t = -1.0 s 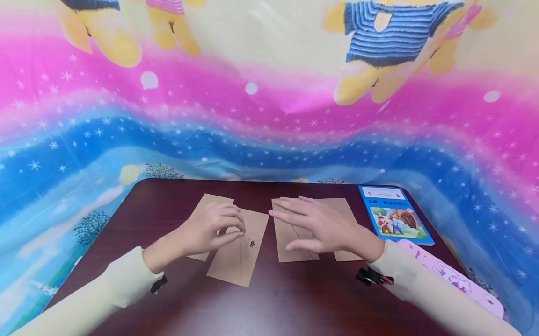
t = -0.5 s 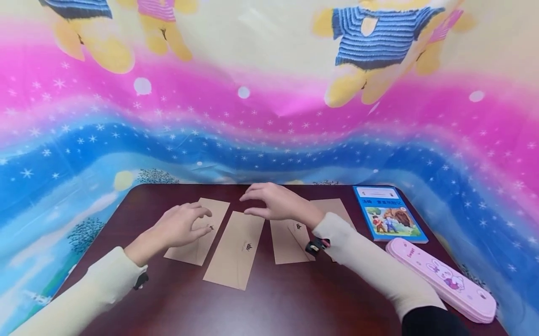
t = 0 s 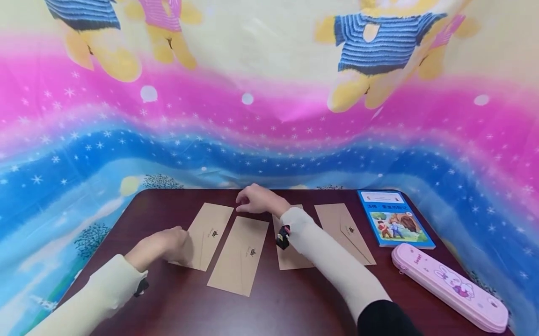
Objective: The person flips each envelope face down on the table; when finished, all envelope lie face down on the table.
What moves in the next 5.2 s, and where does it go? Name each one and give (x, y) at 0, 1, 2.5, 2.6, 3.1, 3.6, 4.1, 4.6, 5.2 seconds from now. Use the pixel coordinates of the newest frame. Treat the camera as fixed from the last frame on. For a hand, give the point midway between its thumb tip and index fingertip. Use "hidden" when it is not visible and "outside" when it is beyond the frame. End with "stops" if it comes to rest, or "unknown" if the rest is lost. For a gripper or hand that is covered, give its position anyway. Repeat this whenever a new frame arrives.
left hand: (190, 257) (181, 258) (181, 266) (182, 266) (186, 267) (193, 265) (197, 269) (194, 267) (196, 258)
right hand: (238, 208) (229, 215) (229, 206) (229, 205) (228, 198) (225, 193) (221, 192) stops

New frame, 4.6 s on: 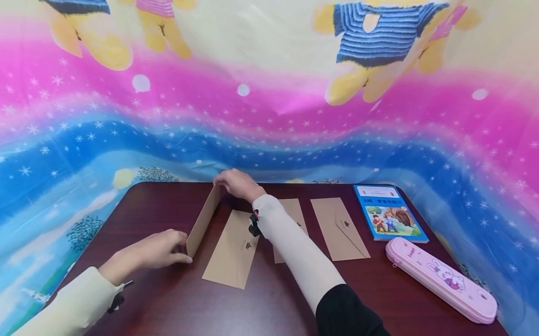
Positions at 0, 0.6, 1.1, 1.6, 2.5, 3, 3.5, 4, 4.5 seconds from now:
brown paper envelope: (202, 222) (200, 222) (201, 222) (199, 222) (198, 222) (196, 221) (198, 217) (193, 212) (193, 217)
left hand: (189, 262) (190, 253) (193, 235) (190, 240) (187, 240) (185, 239) (185, 238) (175, 229) (172, 244)
right hand: (218, 185) (217, 184) (215, 184) (213, 184) (215, 195) (219, 202) (222, 198) (220, 187) (218, 186)

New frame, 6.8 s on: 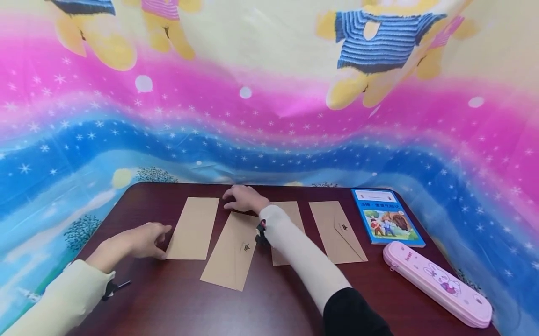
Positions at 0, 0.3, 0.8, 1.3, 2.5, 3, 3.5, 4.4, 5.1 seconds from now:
brown paper envelope: (232, 249) (232, 249) (232, 249) (234, 250) (236, 251) (236, 251) (236, 250) (242, 244) (243, 243)
left hand: (173, 243) (196, 250) (213, 275) (212, 277) (208, 284) (209, 287) (215, 286) (234, 277) (238, 274)
right hand: (225, 203) (243, 204) (259, 223) (262, 230) (262, 222) (261, 221) (260, 217) (256, 205) (255, 203)

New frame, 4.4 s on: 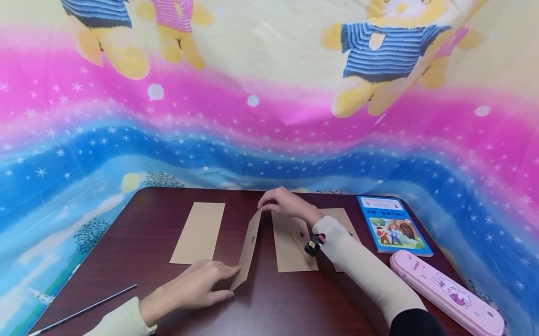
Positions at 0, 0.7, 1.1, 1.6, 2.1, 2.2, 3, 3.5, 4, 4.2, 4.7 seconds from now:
brown paper envelope: (248, 248) (249, 248) (248, 244) (246, 245) (247, 245) (247, 245) (247, 244) (244, 241) (241, 231) (243, 229) (242, 234)
left hand: (239, 282) (244, 278) (244, 270) (244, 273) (243, 274) (243, 274) (243, 273) (235, 271) (226, 263) stops
right hand: (262, 210) (261, 208) (259, 208) (255, 206) (256, 208) (256, 210) (256, 225) (258, 220) (265, 204) stops

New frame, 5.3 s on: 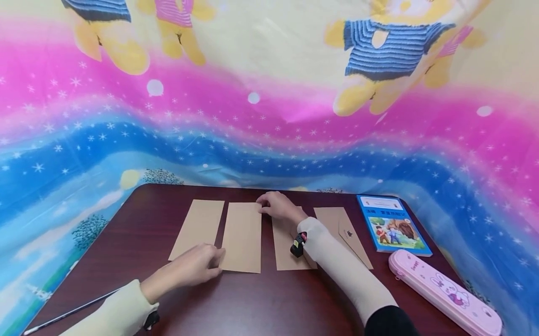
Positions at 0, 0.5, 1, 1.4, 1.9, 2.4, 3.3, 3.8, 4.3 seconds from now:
left hand: (218, 271) (219, 268) (223, 263) (253, 258) (279, 261) (286, 266) (282, 270) (283, 268) (286, 264)
right hand: (258, 207) (258, 209) (265, 204) (292, 201) (305, 204) (301, 210) (307, 207) (305, 207) (302, 197)

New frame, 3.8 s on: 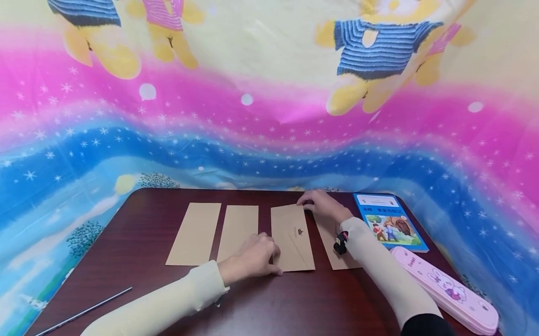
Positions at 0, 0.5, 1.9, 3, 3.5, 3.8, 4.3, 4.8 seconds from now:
brown paper envelope: (291, 236) (291, 233) (287, 230) (286, 229) (285, 229) (284, 224) (286, 215) (286, 214)
left hand: (280, 268) (284, 264) (297, 250) (296, 249) (294, 251) (291, 248) (282, 244) (275, 246)
right hand: (302, 206) (298, 197) (291, 194) (289, 207) (290, 211) (291, 208) (300, 193) (305, 183)

